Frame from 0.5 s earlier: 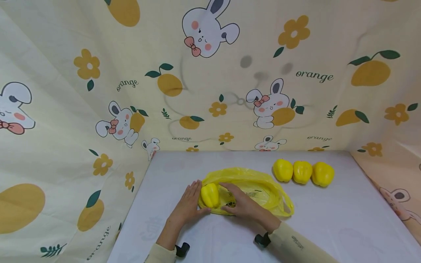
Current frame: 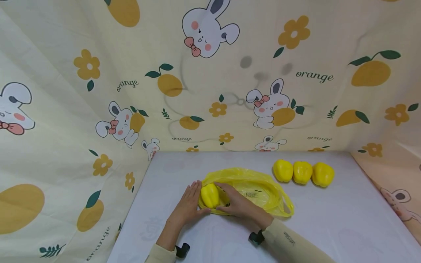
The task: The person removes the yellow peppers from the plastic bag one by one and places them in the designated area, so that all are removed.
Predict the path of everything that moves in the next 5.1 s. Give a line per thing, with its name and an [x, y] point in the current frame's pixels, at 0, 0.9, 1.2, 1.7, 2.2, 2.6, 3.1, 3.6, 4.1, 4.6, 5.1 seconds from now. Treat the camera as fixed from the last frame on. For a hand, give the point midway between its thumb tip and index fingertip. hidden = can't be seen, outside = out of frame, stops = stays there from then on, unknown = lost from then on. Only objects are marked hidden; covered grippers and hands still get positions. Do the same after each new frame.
yellow bell pepper: [210, 196] [211, 196] [212, 196] [219, 196] [227, 195] [236, 192] [249, 186] [261, 183] [277, 180] [293, 177] [306, 173]
right hand: [219, 195] [218, 195] [220, 195] [227, 196] [236, 195] [244, 192] [257, 188] [271, 184] [285, 181] [300, 178] [314, 175]

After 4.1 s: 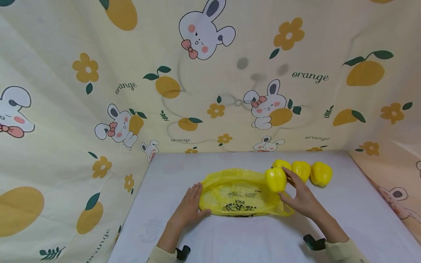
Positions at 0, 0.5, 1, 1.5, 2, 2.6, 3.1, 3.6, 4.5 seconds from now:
yellow bell pepper: [276, 180] [291, 176] [304, 173] [317, 171] [329, 169] [339, 169] [346, 170] [346, 175] hidden
right hand: [283, 181] [299, 178] [312, 174] [326, 172] [336, 170] [346, 168] [353, 170] [354, 174] unknown

